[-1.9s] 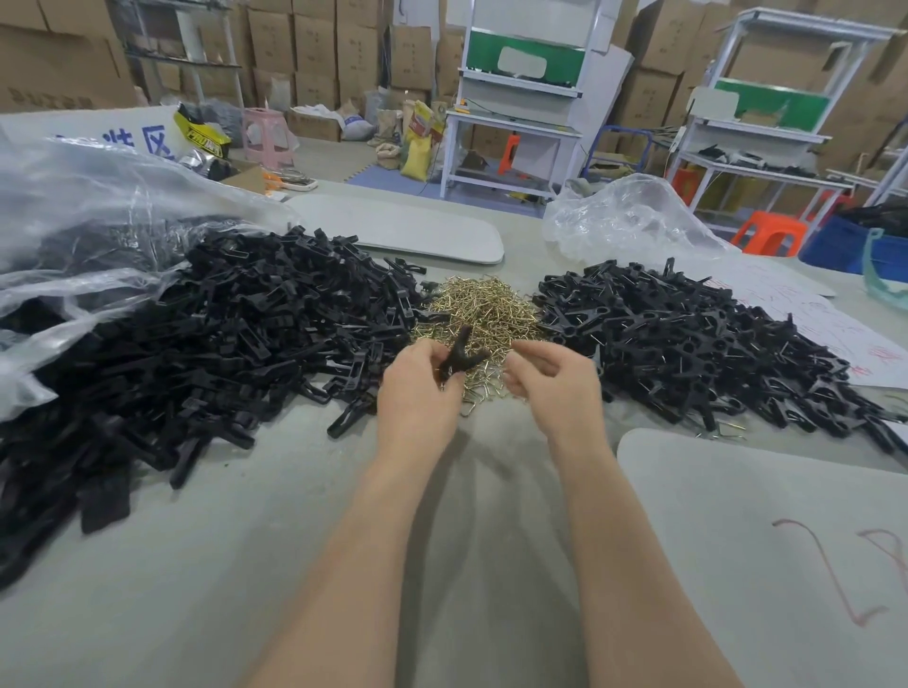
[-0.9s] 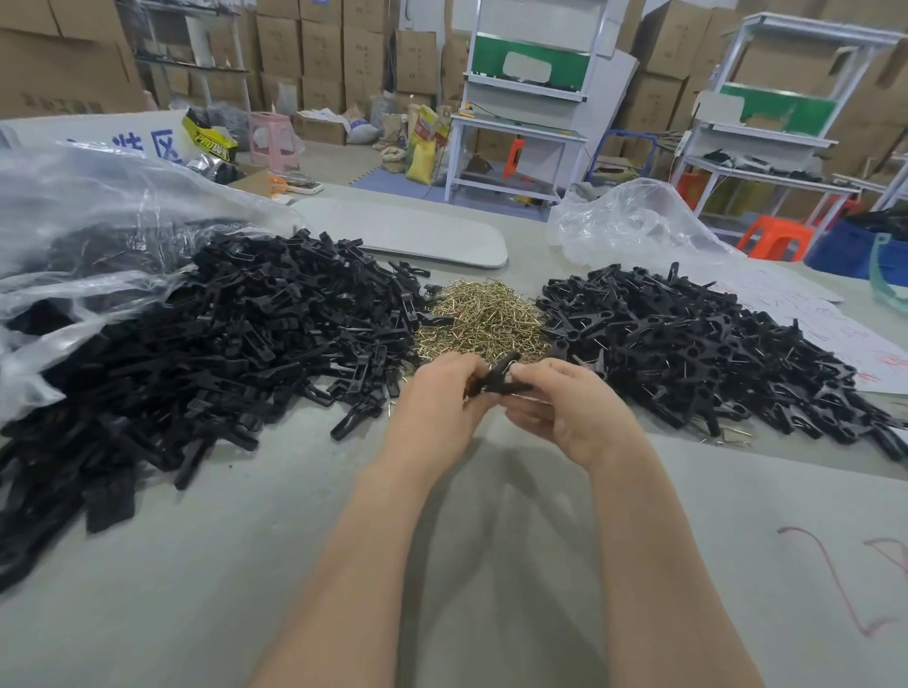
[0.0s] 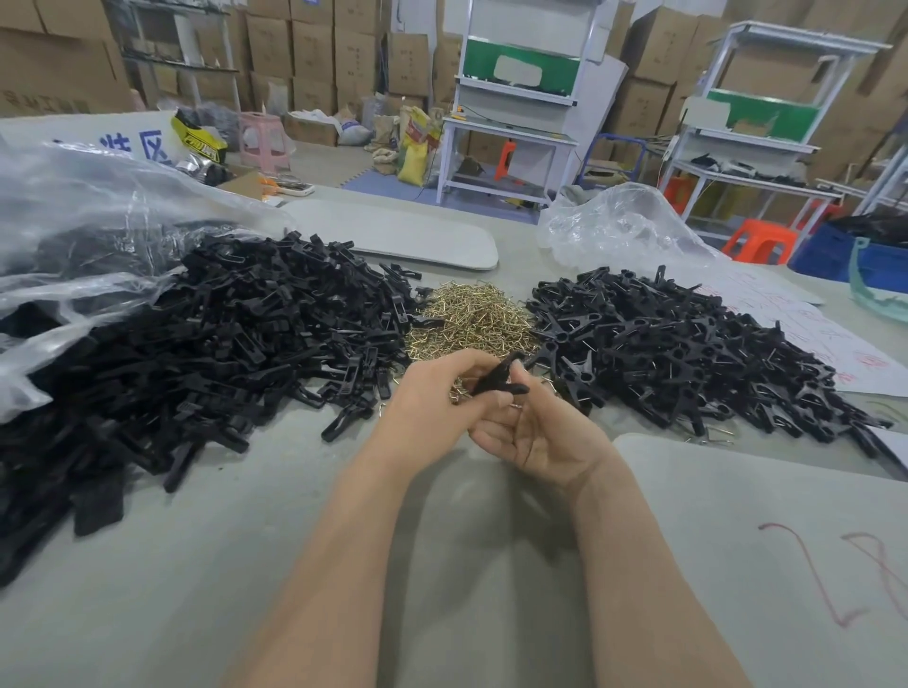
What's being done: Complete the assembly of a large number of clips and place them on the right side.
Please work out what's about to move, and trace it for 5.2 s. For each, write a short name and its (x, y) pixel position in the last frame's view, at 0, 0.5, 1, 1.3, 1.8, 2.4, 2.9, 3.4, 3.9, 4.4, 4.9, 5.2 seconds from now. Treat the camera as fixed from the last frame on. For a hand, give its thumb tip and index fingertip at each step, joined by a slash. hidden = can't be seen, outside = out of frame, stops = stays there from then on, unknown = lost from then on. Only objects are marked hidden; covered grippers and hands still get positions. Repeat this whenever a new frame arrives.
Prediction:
black plastic clip: (497, 380) (637, 244) hidden hidden hidden hidden hidden hidden hidden hidden hidden hidden
black plastic clip half: hidden hidden hidden hidden (427, 339) (453, 345) (454, 359) (402, 315) (397, 325) (430, 328) (463, 359) (472, 368)
black plastic clip half: hidden hidden hidden hidden (469, 352) (466, 346) (463, 359) hidden hidden hidden (472, 368) (479, 379)
brass wire spring: hidden hidden hidden hidden hidden hidden hidden hidden hidden (478, 361) (511, 353) (499, 364)
left hand: (505, 394)/(514, 369) (370, 336)/(362, 312) (347, 368)/(349, 361) (355, 359)/(363, 371) (434, 350)/(434, 339) (458, 360)/(462, 352) (452, 349)/(461, 348) (399, 334)/(400, 331) (403, 335)/(408, 333) (431, 340)/(433, 340) (462, 375)/(457, 358) (465, 379)/(467, 355)
right hand: (506, 363)/(468, 387) (530, 269)/(607, 228) (373, 366)/(382, 359) (390, 363)/(392, 358) (479, 362)/(468, 346) (473, 356)/(467, 338) (472, 357)/(460, 343) (433, 404)/(449, 383) (425, 401)/(428, 374) (486, 355)/(482, 353) (514, 351)/(518, 340) (499, 362)/(500, 362)

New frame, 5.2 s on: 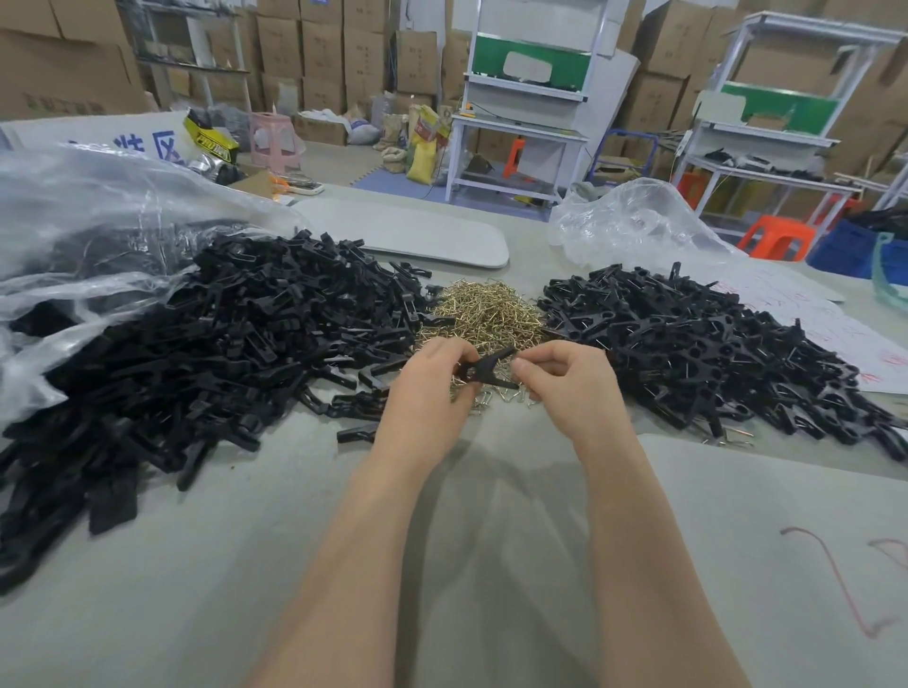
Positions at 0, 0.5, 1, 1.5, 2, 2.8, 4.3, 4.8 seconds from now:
black plastic clip half: (484, 367) (497, 377) (513, 379) (507, 378) (490, 384) hidden hidden hidden
black plastic clip half: (491, 379) (505, 390) (522, 390) (516, 390) (500, 397) hidden hidden hidden
brass wire spring: (511, 363) (511, 383) hidden hidden hidden hidden hidden hidden
left hand: (476, 378)/(479, 354) (491, 396)/(494, 378) (510, 401)/(511, 383) (515, 398)/(519, 373) (503, 403)/(501, 386) (375, 384)/(388, 376) (459, 351)/(451, 336) (456, 348)/(454, 338)
right hand: (511, 361)/(512, 361) (510, 372)/(525, 364) (517, 358)/(469, 386) (508, 361)/(470, 392) (505, 351)/(484, 377) (402, 367)/(397, 346) (472, 358)/(474, 340) (480, 357)/(469, 342)

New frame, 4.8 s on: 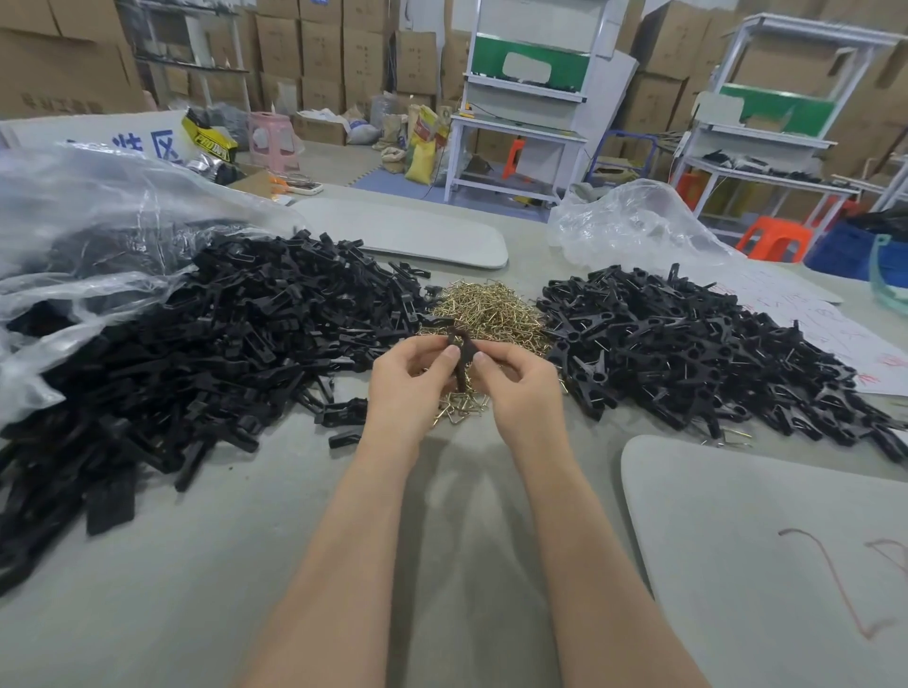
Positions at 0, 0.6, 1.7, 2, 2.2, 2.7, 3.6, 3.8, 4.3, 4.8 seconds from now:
black plastic clip half: (458, 356) (399, 308) (456, 335) (461, 337) (456, 337) (469, 364) (497, 377) (507, 384) (503, 384) (479, 390)
black plastic clip half: (468, 353) hidden hidden hidden hidden (479, 377) (507, 387) (517, 396) (518, 398) (496, 397)
brass wire spring: hidden hidden (468, 370) (470, 371) (479, 367) (502, 360) (518, 404) (505, 423) hidden hidden
left hand: (455, 349)/(453, 339) (398, 327)/(406, 324) (456, 356)/(455, 353) (462, 358)/(459, 352) (457, 356)/(449, 352) (465, 377)/(465, 361) (494, 400)/(497, 381) (504, 406)/(506, 389) (508, 401)/(521, 371) (486, 397)/(485, 366)
right hand: (479, 357)/(468, 343) (421, 410)/(436, 388) (473, 364)/(480, 365) (473, 377)/(462, 357) (484, 365)/(477, 367) (507, 345)/(507, 347) (499, 365)/(492, 375) (519, 352)/(467, 396) (532, 373)/(465, 383) (487, 378)/(486, 372)

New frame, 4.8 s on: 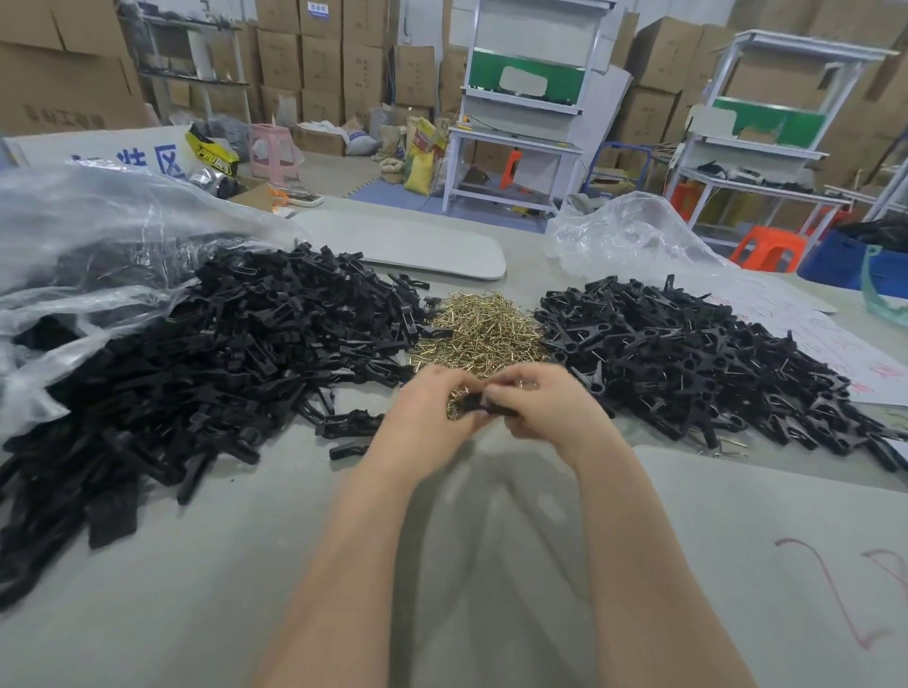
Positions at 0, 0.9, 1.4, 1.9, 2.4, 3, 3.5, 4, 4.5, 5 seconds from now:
black plastic clip half: hidden hidden (411, 337) (440, 346) (452, 358) (457, 353) (466, 364) (396, 336) (412, 341) (458, 350)
black plastic clip half: hidden hidden (426, 339) (461, 351) (476, 352) (469, 356) (480, 372) hidden hidden hidden
brass wire spring: hidden hidden hidden hidden hidden hidden hidden hidden (468, 391) (478, 369)
left hand: (486, 408)/(484, 378) (310, 362)/(304, 348) (424, 341)/(420, 339) (437, 352)/(441, 342) (454, 361)/(457, 349) (459, 362)/(462, 352) (472, 361)/(475, 348) (396, 335)/(407, 341) (417, 342)/(427, 349) (457, 368)/(462, 367)
right hand: (486, 389)/(485, 383) (368, 373)/(375, 361) (428, 349)/(416, 346) (471, 366)/(454, 343) (482, 358)/(471, 338) (479, 360)/(474, 350) (477, 360)/(461, 359) (453, 405)/(449, 397) (468, 395)/(466, 382) (476, 372)/(474, 356)

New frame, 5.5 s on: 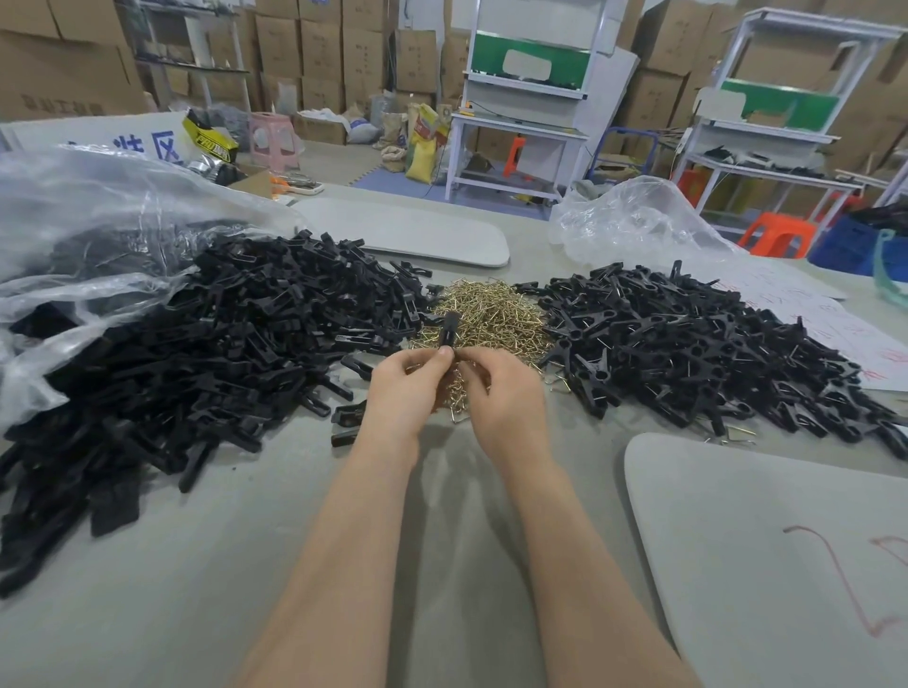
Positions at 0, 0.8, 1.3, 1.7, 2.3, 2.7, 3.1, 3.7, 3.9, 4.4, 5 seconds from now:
black plastic clip half: (448, 332) (478, 356) (482, 360) (481, 361) (507, 373) (506, 371) (485, 377) hidden hidden hidden hidden
black plastic clip half: hidden (486, 368) (491, 372) (489, 373) (517, 383) (513, 380) hidden hidden hidden hidden hidden
brass wire spring: (490, 356) (507, 355) (504, 360) (501, 361) (522, 393) hidden hidden hidden hidden hidden hidden
left hand: (448, 350)/(451, 351) (472, 368)/(470, 345) (473, 375)/(477, 355) (472, 376)/(476, 358) (504, 392)/(506, 370) (512, 388)/(514, 360) (491, 394)/(492, 363) (311, 351)/(310, 331) (304, 354)/(301, 333) (341, 337)/(338, 313) (428, 349)/(429, 343)
right hand: (464, 357)/(453, 348) (508, 343)/(511, 350) (507, 348)/(510, 357) (509, 349)/(509, 360) (520, 348)/(477, 376) (497, 351)/(469, 384) (474, 381)/(473, 387) (400, 373)/(404, 352) (411, 332)/(395, 314) (378, 368)/(373, 366) (498, 347)/(490, 335)

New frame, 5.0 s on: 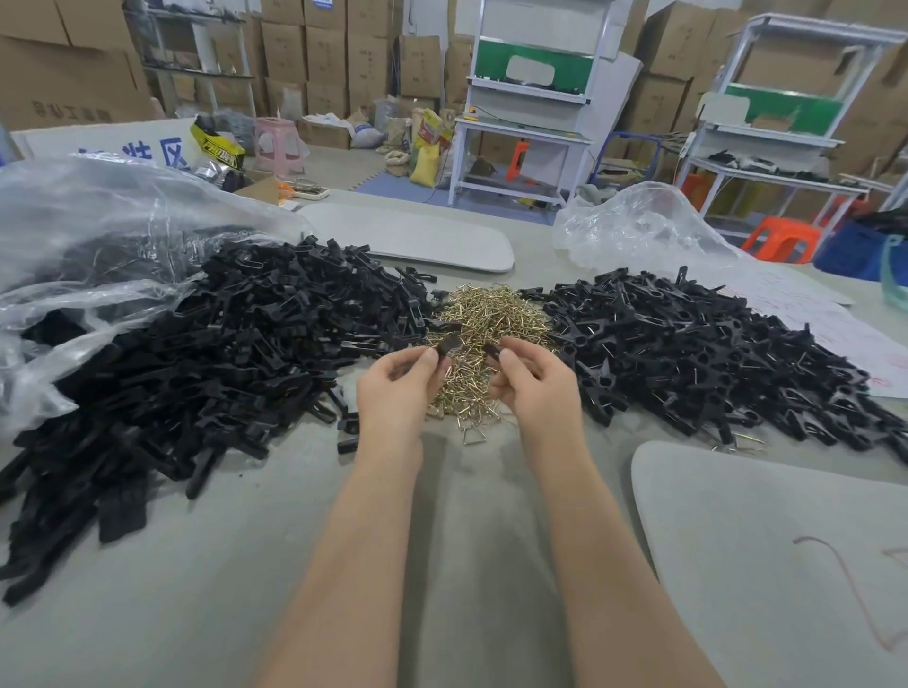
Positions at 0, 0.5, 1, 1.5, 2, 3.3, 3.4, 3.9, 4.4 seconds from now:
black plastic clip half: (444, 348) (471, 358) (457, 366) (463, 362) (465, 354) (418, 345) (423, 343) (434, 340) (474, 360)
black plastic clip half: (494, 350) (509, 374) (488, 349) (480, 362) (476, 354) hidden hidden hidden (484, 371)
brass wire spring: hidden hidden hidden hidden hidden (464, 382) (471, 380) (488, 374) (510, 356)
left hand: (434, 356)/(434, 350) (480, 374)/(479, 359) (452, 357)/(453, 348) (459, 358)/(459, 348) (464, 357)/(462, 348) (417, 346)/(421, 352) (423, 349)/(423, 354) (440, 347)/(444, 355) (471, 375)/(469, 354)
right hand: (503, 354)/(496, 342) (485, 352)/(472, 361) (485, 359)/(486, 341) (483, 366)/(488, 348) (487, 361)/(476, 343) (466, 380)/(466, 383) (468, 382)/(470, 375) (498, 374)/(479, 369) (520, 341)/(520, 341)

